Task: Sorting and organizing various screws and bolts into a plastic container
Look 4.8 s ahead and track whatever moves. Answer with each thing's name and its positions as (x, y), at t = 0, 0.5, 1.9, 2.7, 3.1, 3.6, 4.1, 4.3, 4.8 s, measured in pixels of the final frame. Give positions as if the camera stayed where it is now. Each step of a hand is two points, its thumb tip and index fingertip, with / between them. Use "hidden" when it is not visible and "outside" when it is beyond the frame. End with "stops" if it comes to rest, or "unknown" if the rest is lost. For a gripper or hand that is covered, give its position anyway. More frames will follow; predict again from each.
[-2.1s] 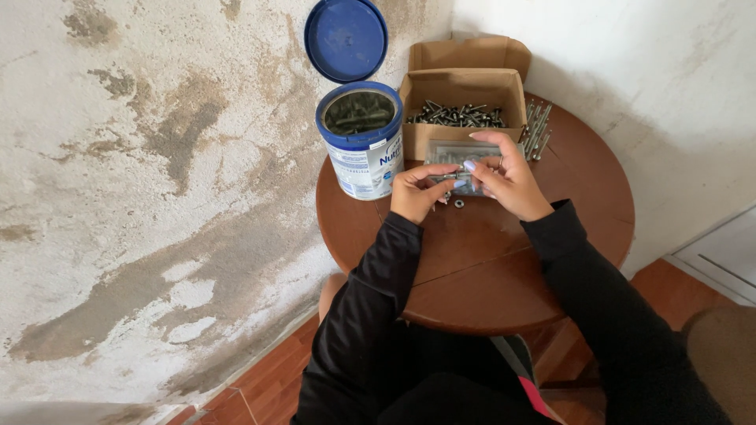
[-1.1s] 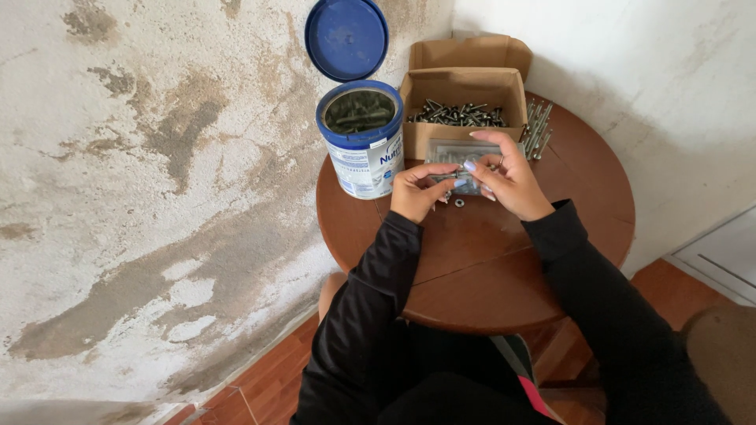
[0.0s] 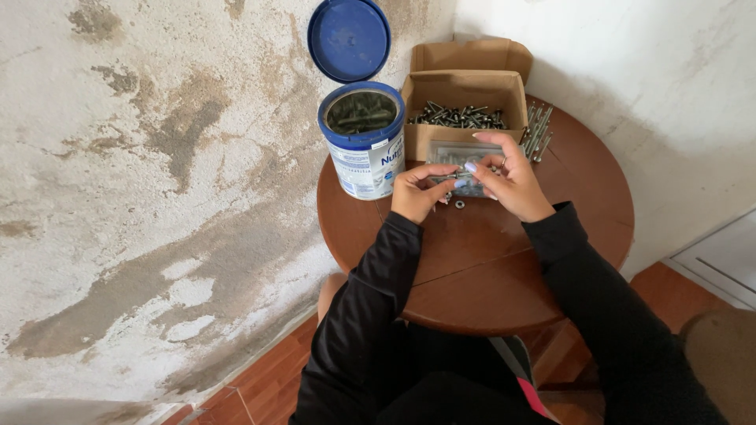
long silver bolt: (463, 174) (465, 174) (470, 174) (487, 158) (601, 102) (557, 126) (548, 130) stops
left hand: (462, 181)/(456, 165) (461, 180)/(454, 163) (450, 170)/(442, 161) (455, 177)/(447, 166) (453, 178)/(449, 169) (452, 182)/(449, 169) (452, 182)/(451, 170) (452, 184)/(451, 170) (456, 179)/(456, 165)
right hand: (472, 166)/(478, 134) (473, 165)/(472, 139) (467, 175)/(462, 169) (491, 158)/(488, 164) (583, 111)/(590, 108) (551, 135)/(554, 125) (549, 130)/(551, 122) (549, 130)/(552, 122) (575, 138)/(585, 113)

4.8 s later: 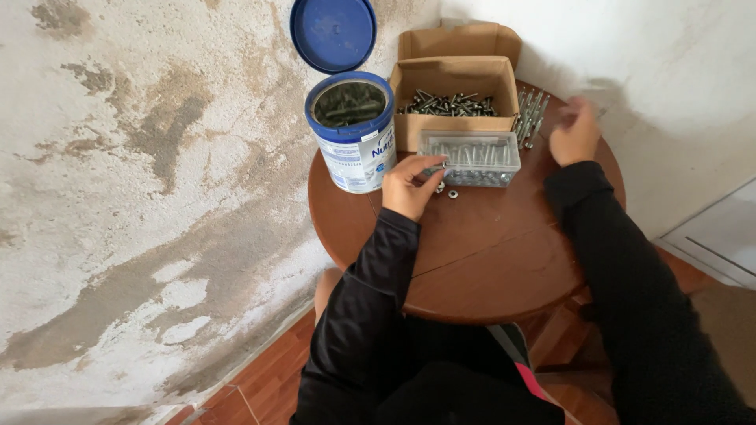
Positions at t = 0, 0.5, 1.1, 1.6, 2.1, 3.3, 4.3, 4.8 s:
small metal nut: (445, 164) (451, 171) (452, 181) (432, 185) (431, 186) (448, 179) stops
left hand: (444, 172)/(444, 158) (450, 178)/(448, 163) (451, 182)/(449, 157) (444, 183)/(444, 162) (442, 182)/(442, 165) (472, 230)/(481, 212) (479, 240)/(485, 229) (478, 241)/(482, 228)
right hand: (564, 124)/(572, 99) (453, 179)/(462, 162) (458, 186)/(463, 170) (460, 205)/(456, 199) (454, 198)/(453, 194) (543, 152)/(562, 132) (529, 155)/(531, 150) (549, 174)/(530, 161)

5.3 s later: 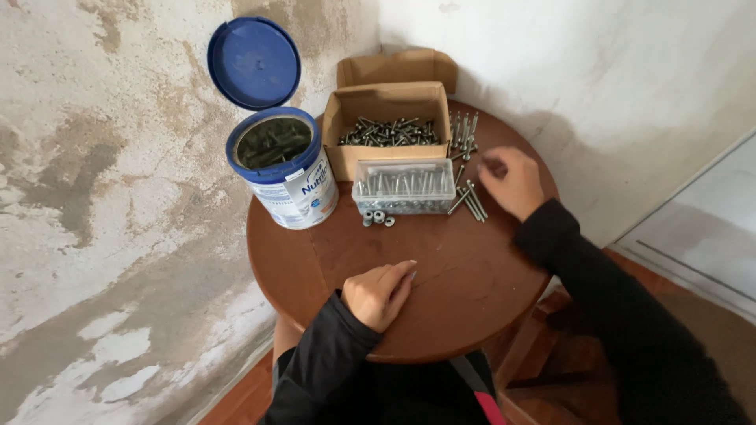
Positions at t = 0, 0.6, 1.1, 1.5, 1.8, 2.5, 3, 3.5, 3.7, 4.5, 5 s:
long silver bolt: (463, 153) (464, 156) (472, 160) (514, 124) (491, 138) (475, 132) (475, 132) (474, 131) (476, 136) (476, 136) hidden
right hand: (480, 169)/(483, 156) (482, 160)/(483, 155) (496, 169)/(494, 166) (516, 134)/(520, 121) (485, 145)/(483, 138) (475, 147)/(477, 139) (470, 151)/(473, 141) (470, 148)/(472, 138) (482, 148)/(485, 139) (490, 156)/(487, 145) (481, 164)/(475, 154)

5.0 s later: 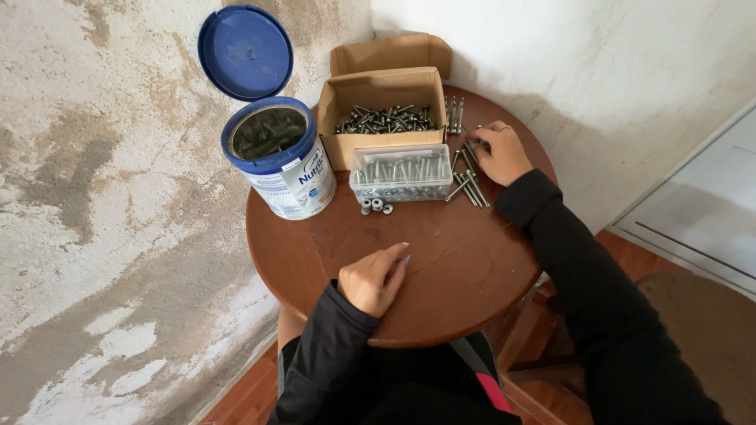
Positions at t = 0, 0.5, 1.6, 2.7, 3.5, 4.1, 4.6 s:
long silver bolt: (476, 141) (475, 138) (466, 110) (469, 110) (470, 110) (461, 120) (466, 106)
right hand: (477, 147)/(471, 137) (483, 146)/(474, 145) (468, 115)/(467, 109) (466, 142)/(481, 133) (477, 118)/(476, 104) (459, 123)/(457, 114) (470, 112)/(468, 104)

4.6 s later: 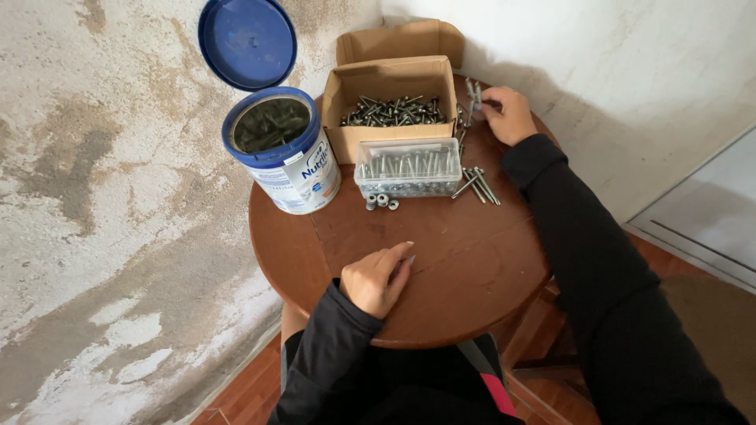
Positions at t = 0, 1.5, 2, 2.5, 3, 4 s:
long silver bolt: (465, 185) (472, 200) hidden hidden hidden hidden
long silver bolt: (489, 188) (498, 201) hidden hidden hidden hidden
long silver bolt: hidden hidden hidden (486, 162) (485, 103) (461, 95)
left hand: (409, 261)/(409, 246) (454, 268)/(454, 236) (513, 244)/(508, 182) (514, 242)/(506, 205) (513, 239)/(505, 205) (509, 233)/(502, 197)
right hand: (481, 103)/(479, 95) (458, 143)/(458, 131) (493, 155)/(486, 142) (488, 168)/(496, 162) (480, 117)/(484, 108) (452, 100)/(461, 90)

